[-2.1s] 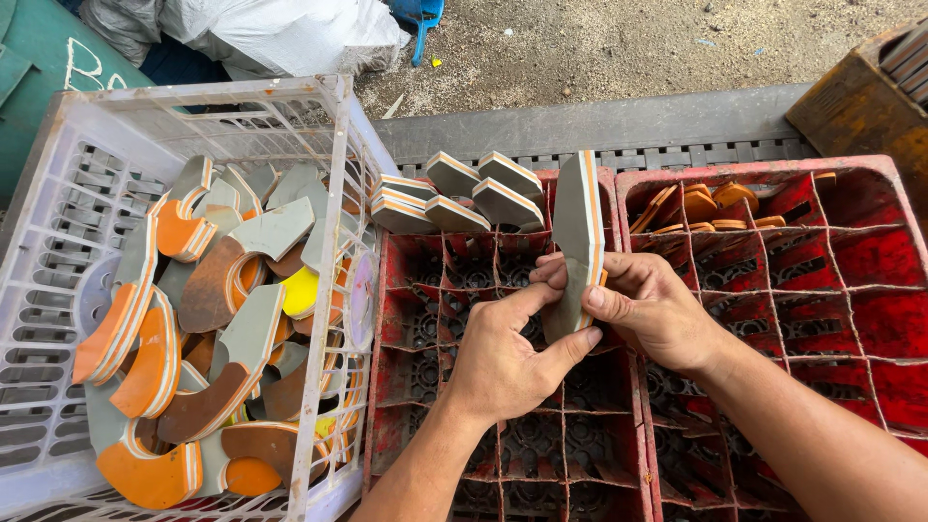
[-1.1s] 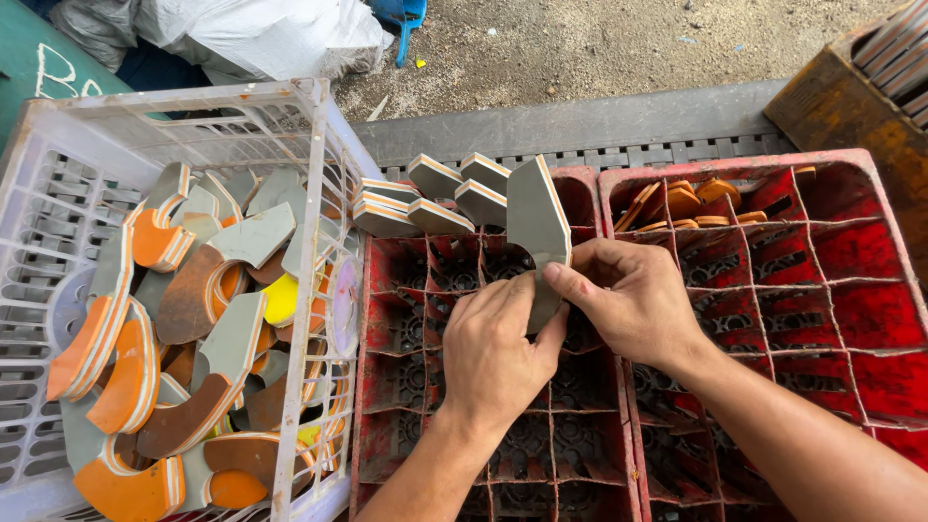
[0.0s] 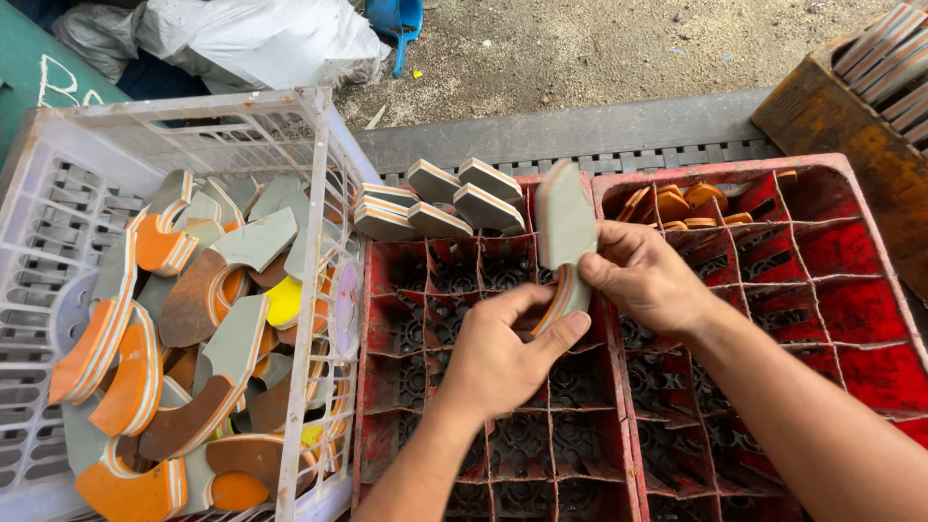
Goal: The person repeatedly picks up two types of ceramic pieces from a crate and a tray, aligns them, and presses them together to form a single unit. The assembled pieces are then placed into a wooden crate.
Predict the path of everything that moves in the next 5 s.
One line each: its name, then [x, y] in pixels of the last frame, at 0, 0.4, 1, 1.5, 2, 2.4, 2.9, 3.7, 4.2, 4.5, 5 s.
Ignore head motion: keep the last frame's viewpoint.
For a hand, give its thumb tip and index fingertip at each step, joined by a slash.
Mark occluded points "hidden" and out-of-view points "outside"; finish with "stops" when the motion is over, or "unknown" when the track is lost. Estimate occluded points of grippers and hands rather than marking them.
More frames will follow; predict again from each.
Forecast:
gray curved layered piece with striped edge: [566, 249] [581, 249] [584, 265] [561, 256] [566, 253] [570, 252] [546, 250] [556, 257] stops
small brown-orange curved piece: [786, 175] [786, 175] [786, 175] hidden hidden hidden [655, 298] [572, 292] [572, 299] [573, 309] [571, 312]
left hand: [579, 312]/[572, 299] [569, 311]/[568, 289] [571, 311]/[567, 283] [560, 289]/[570, 284] [568, 282]/[579, 282] [570, 281]/[581, 286] [550, 277]/[566, 266] [555, 288]/[568, 277] [557, 290]/[572, 282] [557, 292]/[569, 285] [558, 295]/[570, 290]
right hand: [584, 258]/[563, 249] [577, 278]/[546, 234] [562, 300]/[541, 260] [793, 194]/[792, 176] [804, 200]/[803, 174] [863, 166]/[871, 161] [605, 244]/[588, 225] [568, 275]/[571, 254] [567, 279]/[570, 258] [566, 278]/[564, 263] [566, 280]/[564, 265]

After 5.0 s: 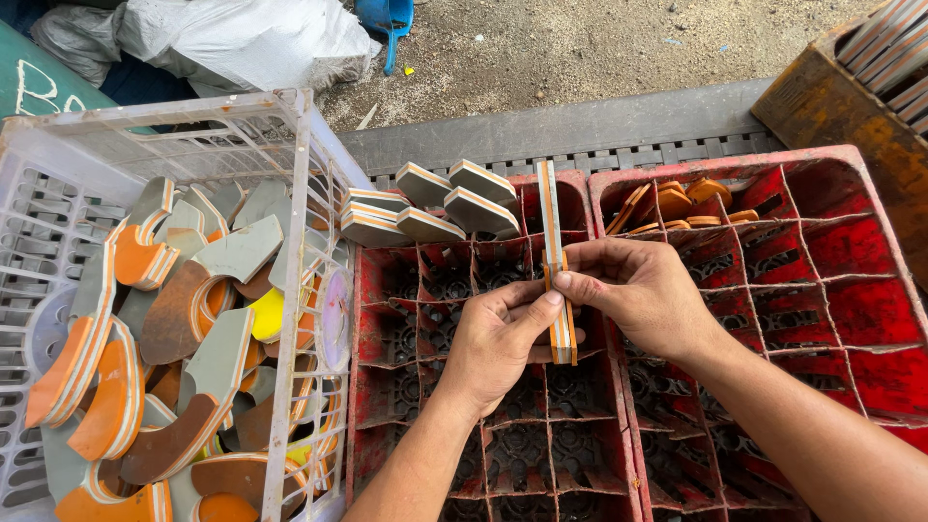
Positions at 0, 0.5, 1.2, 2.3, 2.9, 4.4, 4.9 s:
gray curved layered piece with striped edge: [554, 258] [552, 262] [549, 270] [575, 232] [578, 243] [565, 249] [589, 272]
small brown-orange curved piece: [570, 313] [570, 314] [568, 320] [561, 291] [565, 306] [571, 298] [570, 312]
left hand: [555, 296]/[568, 290] [564, 308]/[573, 286] [564, 318]/[578, 302] [576, 327]/[543, 264] [590, 358]/[569, 301] [582, 325]/[552, 347] [591, 344]/[598, 323]
right hand: [563, 280]/[562, 264] [562, 281]/[563, 267] [569, 288]/[561, 272] [582, 271]/[587, 250] [581, 291]/[608, 281] [584, 270]/[569, 264] [586, 310]/[551, 261]

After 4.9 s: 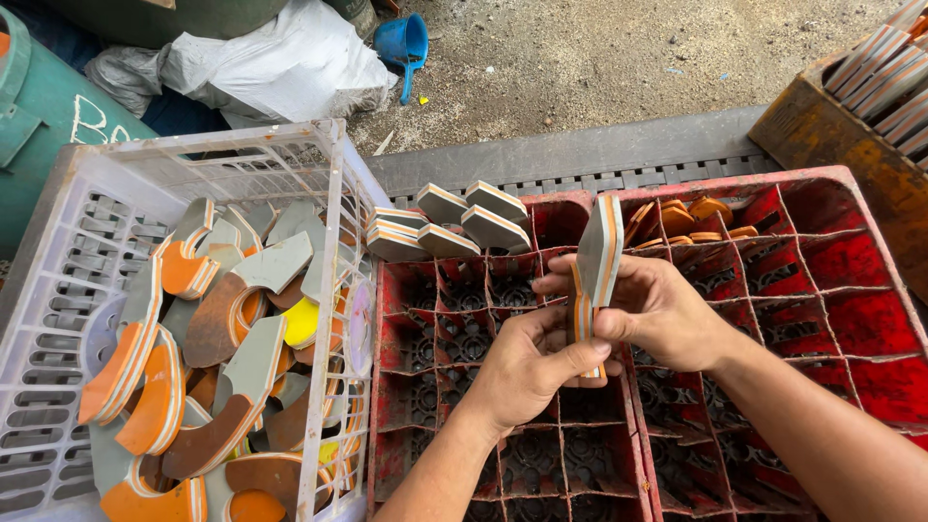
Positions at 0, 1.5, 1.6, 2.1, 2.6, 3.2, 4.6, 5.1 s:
gray curved layered piece with striped edge: [596, 281] [614, 337] [544, 317] [250, 242] [269, 226] stops
small brown-orange curved piece: [579, 319] [582, 391] [487, 385] [270, 254] [310, 216] stops
gray curved layered piece with striped edge: [494, 231] [494, 231] [494, 231] [494, 231] [494, 231] [499, 213] [572, 278] [562, 267]
small orange curved piece: [742, 232] [742, 232] [742, 232] [742, 232] [742, 232] [742, 232] [738, 230] [656, 291]
left hand: [599, 347]/[606, 328] [540, 332]/[609, 366] [434, 349]/[517, 366] [186, 285]/[214, 280] [554, 316]/[524, 337] [513, 277]/[503, 294] [563, 300]/[564, 289] [560, 298]/[556, 282]
right hand: [593, 315]/[560, 271] [745, 288]/[594, 312] [753, 263]/[633, 250] [777, 276]/[790, 282] [747, 208]/[751, 193] [533, 219]/[529, 204] [755, 220]/[745, 215] [638, 282]/[629, 242]

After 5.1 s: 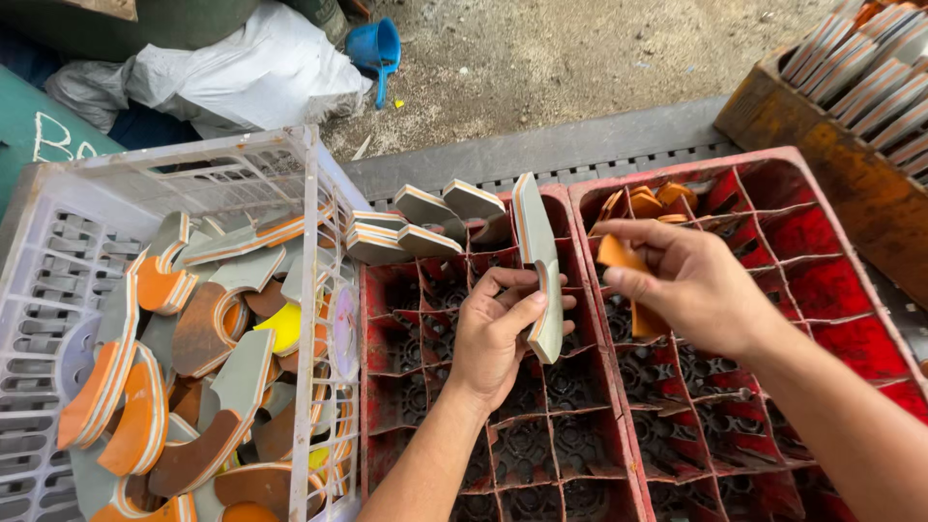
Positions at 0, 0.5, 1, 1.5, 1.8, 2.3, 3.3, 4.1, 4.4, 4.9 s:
gray curved layered piece with striped edge: [539, 265] [556, 272] [564, 274] [582, 272] [572, 268] [560, 264] [547, 256] [553, 259] stops
small orange curved piece: [632, 284] [583, 321] [579, 326] [587, 326] [583, 329] [587, 321] [577, 307] stops
left hand: [540, 296]/[536, 281] [554, 305]/[552, 287] [561, 310]/[558, 290] [575, 320]/[574, 291] [580, 324]/[567, 286] [577, 331]/[561, 271] [553, 299]/[557, 265] [562, 317]/[561, 277] stops
right hand: [615, 277]/[605, 238] [581, 302]/[578, 273] [579, 302]/[574, 279] [586, 296]/[582, 283] [584, 308]/[587, 274] [583, 392]/[579, 242] [565, 370]/[581, 229] [570, 378]/[577, 239] [570, 377]/[585, 236] [568, 379]/[586, 235]

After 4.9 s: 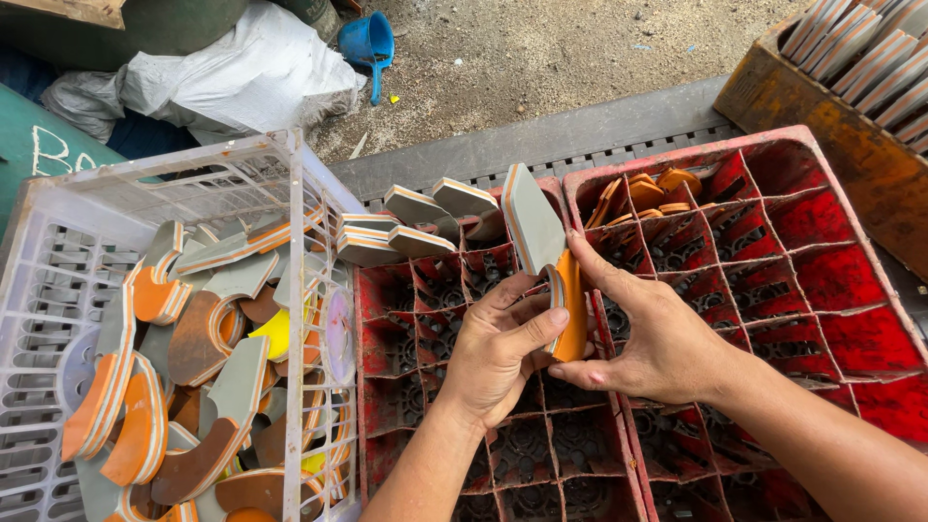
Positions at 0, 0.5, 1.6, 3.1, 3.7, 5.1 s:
gray curved layered piece with striped edge: [542, 255] [547, 254] [535, 182] [518, 189] stops
small orange curved piece: [570, 307] [570, 306] [535, 172] [384, 185] [378, 103] [580, 314]
gray curved layered piece with striped edge: [419, 210] [419, 210] [419, 210] [368, 193] [367, 155] [557, 275]
left hand: [557, 315]/[556, 277] [561, 310]/[563, 274] [581, 345]/[561, 346] [585, 351]/[564, 356] [569, 342]/[558, 341] [561, 308]/[567, 276]
right hand: [563, 376]/[576, 226] [562, 375]/[577, 226] [506, 195]/[512, 131] [381, 181]/[375, 168] [343, 111]/[325, 97] [572, 299]/[570, 271]

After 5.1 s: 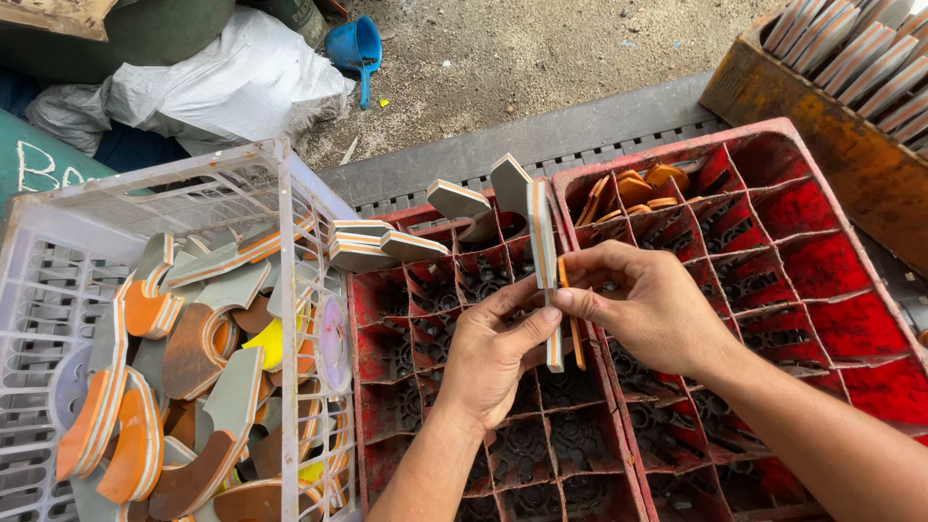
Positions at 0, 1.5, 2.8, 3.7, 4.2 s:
gray curved layered piece with striped edge: [547, 276] [545, 273] [552, 253] [587, 242] [578, 250]
left hand: [552, 308]/[557, 276] [557, 313]/[564, 288] [562, 327]/[568, 300] [592, 358]/[566, 292] [586, 356]/[558, 289]
right hand: [562, 298]/[560, 271] [561, 302]/[563, 268] [597, 283]/[596, 280] [597, 287]/[617, 285] [588, 306]/[598, 284]

